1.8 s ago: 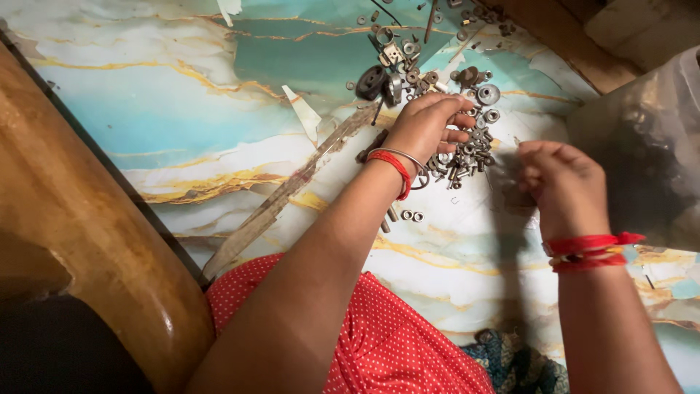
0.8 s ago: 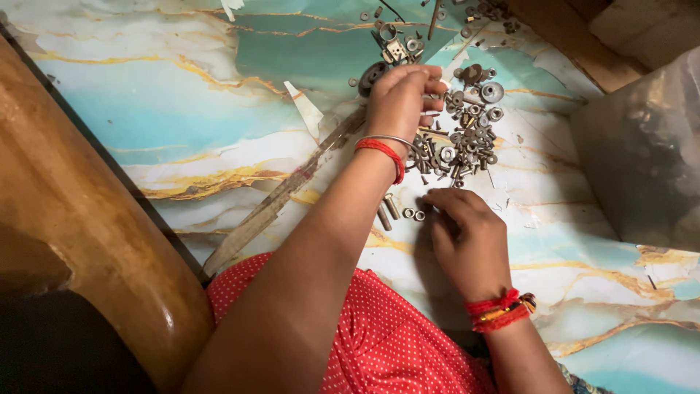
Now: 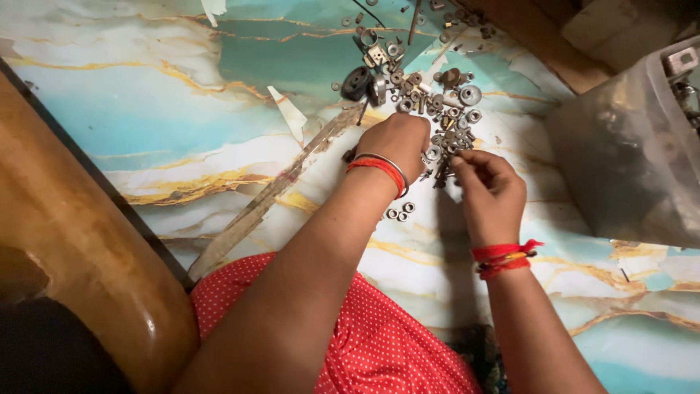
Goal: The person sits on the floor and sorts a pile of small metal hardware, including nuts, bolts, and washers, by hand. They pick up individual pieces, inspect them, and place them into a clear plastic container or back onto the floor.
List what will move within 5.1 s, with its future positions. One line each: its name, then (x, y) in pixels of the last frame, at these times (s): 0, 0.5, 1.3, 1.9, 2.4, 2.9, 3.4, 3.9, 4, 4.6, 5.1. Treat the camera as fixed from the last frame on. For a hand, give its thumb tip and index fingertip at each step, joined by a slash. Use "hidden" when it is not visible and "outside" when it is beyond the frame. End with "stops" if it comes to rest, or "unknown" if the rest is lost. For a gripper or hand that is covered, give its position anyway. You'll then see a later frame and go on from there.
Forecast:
handful of small dark screws: hidden (472, 153) (476, 156) (470, 162) (473, 166) hidden hidden hidden hidden (512, 181) (512, 180)
left hand: (415, 157)/(421, 148) (433, 155)/(430, 143) (427, 171)/(431, 159) (383, 111)/(386, 105) (425, 163)/(423, 141) (425, 118)/(426, 121) (429, 94)/(440, 99) (423, 158)/(438, 153) (425, 157)/(440, 151) (433, 156)/(443, 156) (445, 152)/(443, 150)
right hand: (458, 160)/(460, 156) (482, 155)/(474, 155) (485, 155)/(478, 155) (484, 157)/(480, 153) (499, 160)/(489, 155) (466, 166)/(468, 164) (446, 190)/(451, 178) (451, 184)/(453, 177) (463, 179)/(463, 174) (519, 169)/(530, 167) (524, 164)/(521, 146)

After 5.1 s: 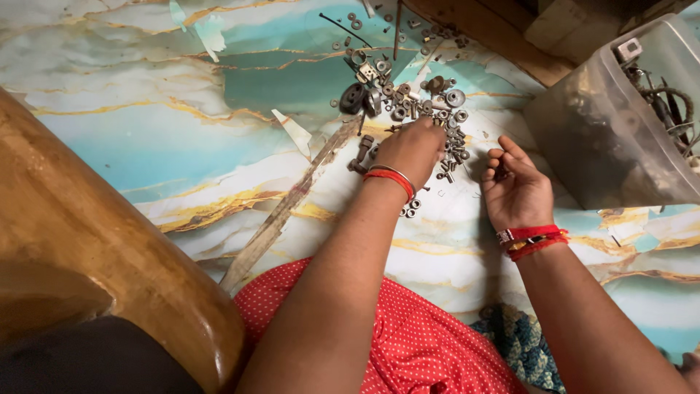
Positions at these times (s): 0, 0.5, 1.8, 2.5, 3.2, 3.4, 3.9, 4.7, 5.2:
handful of small dark screws: (500, 171) (502, 171) (490, 177) (479, 182) (483, 182) (479, 186) (473, 182) (464, 176) (462, 193)
left hand: (438, 153)/(436, 151) (443, 130)/(435, 128) (451, 115)/(444, 128) (451, 105)/(444, 128) (414, 165)/(416, 159) (436, 160)/(435, 158) (393, 65)/(414, 79) (384, 131)/(387, 123) (390, 124)/(397, 123)
right hand: (509, 156)/(503, 140) (512, 157)/(507, 142) (498, 161)/(489, 158) (477, 165)/(467, 160) (477, 161)/(478, 166) (490, 171)/(480, 171) (422, 173)/(424, 166) (455, 150)/(451, 155) (475, 164)/(461, 176)

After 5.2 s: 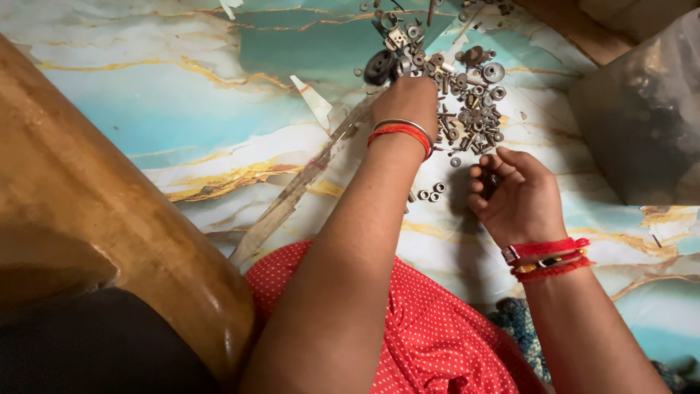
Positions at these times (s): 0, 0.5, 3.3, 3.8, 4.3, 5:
handful of small dark screws: (488, 182) (507, 191) hidden hidden hidden hidden
left hand: (415, 102)/(421, 102) (484, 115)/(478, 114) (430, 106)/(442, 108) (426, 112)/(430, 112) (424, 113)/(428, 112) (401, 138)/(400, 122)
right hand: (505, 151)/(489, 164) (513, 161)/(502, 164) (633, 109)/(629, 108) (455, 163)/(466, 152) (456, 167)/(464, 167) (464, 165)/(471, 163)

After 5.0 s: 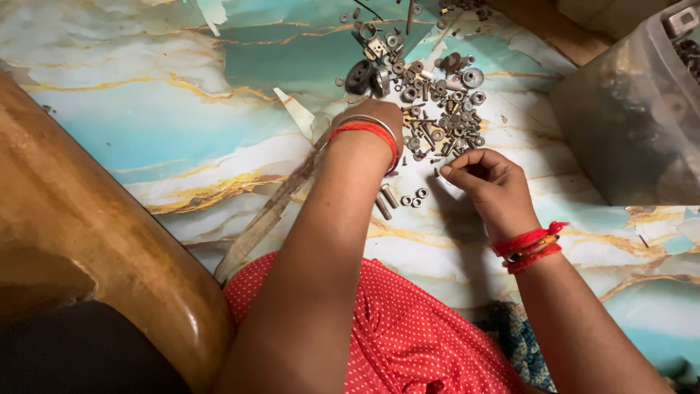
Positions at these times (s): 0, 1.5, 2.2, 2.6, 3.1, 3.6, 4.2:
left hand: (382, 147)/(383, 131) (450, 95)/(449, 93) (436, 94)/(438, 106) (418, 112)/(410, 107) (416, 111)/(411, 105) (413, 115)/(406, 106) (419, 117)/(413, 116)
right hand: (446, 172)/(452, 170) (480, 169)/(485, 161) (435, 155)/(434, 151) (447, 144)/(444, 137) (427, 156)/(431, 148) (420, 157)/(426, 143) (439, 170)/(453, 161)

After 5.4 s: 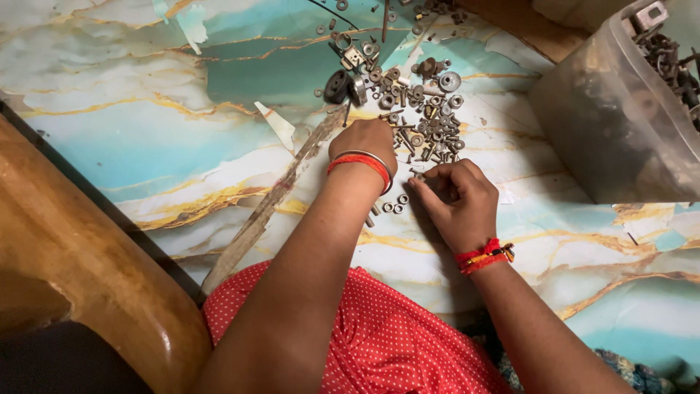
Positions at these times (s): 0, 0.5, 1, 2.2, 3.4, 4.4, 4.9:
handful of small metal washers: hidden (399, 114) hidden (419, 111) (445, 125) hidden hidden
left hand: (380, 157)/(381, 149) (404, 91)/(413, 101) (394, 148)/(386, 137) (422, 93)/(431, 93) (453, 84)/(474, 102) (416, 76)/(431, 89) (409, 112)/(413, 113)
right hand: (413, 183)/(431, 177) (418, 180)/(434, 176) (418, 180)/(434, 174) (420, 177)/(436, 174) (516, 130)/(494, 115) unknown

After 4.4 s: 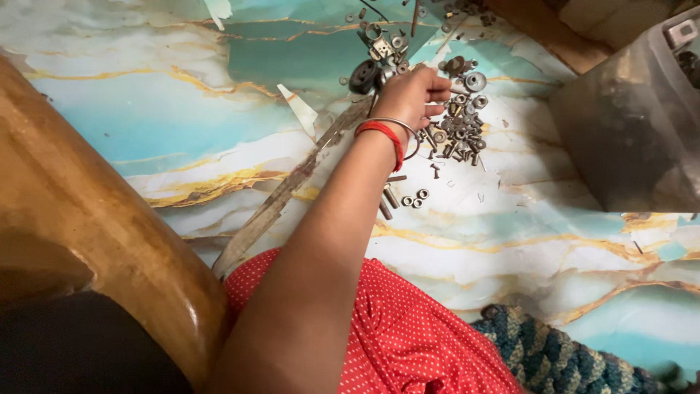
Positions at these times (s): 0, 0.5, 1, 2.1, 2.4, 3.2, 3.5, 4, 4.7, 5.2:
left hand: (437, 73)/(450, 87) (428, 108)/(431, 109) (415, 126)/(412, 124) (450, 128)/(449, 127) (433, 150)/(446, 151) (470, 96)/(471, 104) (454, 129)/(455, 126) (440, 139)/(438, 140) (459, 94)/(464, 100) (454, 148)/(450, 146)

